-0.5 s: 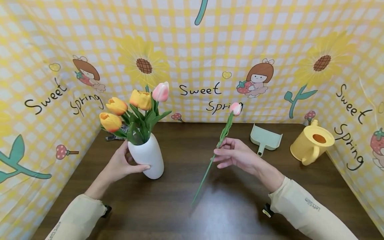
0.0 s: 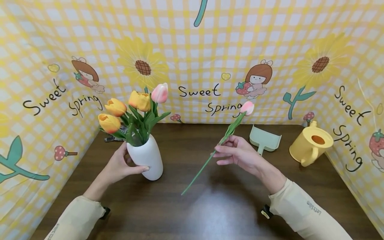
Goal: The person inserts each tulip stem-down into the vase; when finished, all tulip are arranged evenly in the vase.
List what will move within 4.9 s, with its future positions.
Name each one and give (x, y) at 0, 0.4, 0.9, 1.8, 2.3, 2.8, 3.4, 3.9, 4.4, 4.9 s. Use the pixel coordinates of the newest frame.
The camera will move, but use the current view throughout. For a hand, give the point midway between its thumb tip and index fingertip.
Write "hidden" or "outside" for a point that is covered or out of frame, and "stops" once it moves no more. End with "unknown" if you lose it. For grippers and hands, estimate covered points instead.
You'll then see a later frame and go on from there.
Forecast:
pale pink tulip with green stem: (223, 141) (222, 128) (220, 123) (209, 120) (197, 118) (190, 120) (182, 120) (171, 119) (156, 113) (150, 113)
right hand: (210, 146) (208, 131) (204, 126) (189, 123) (176, 124) (171, 126) (163, 126) (153, 129) (143, 128) (140, 131)

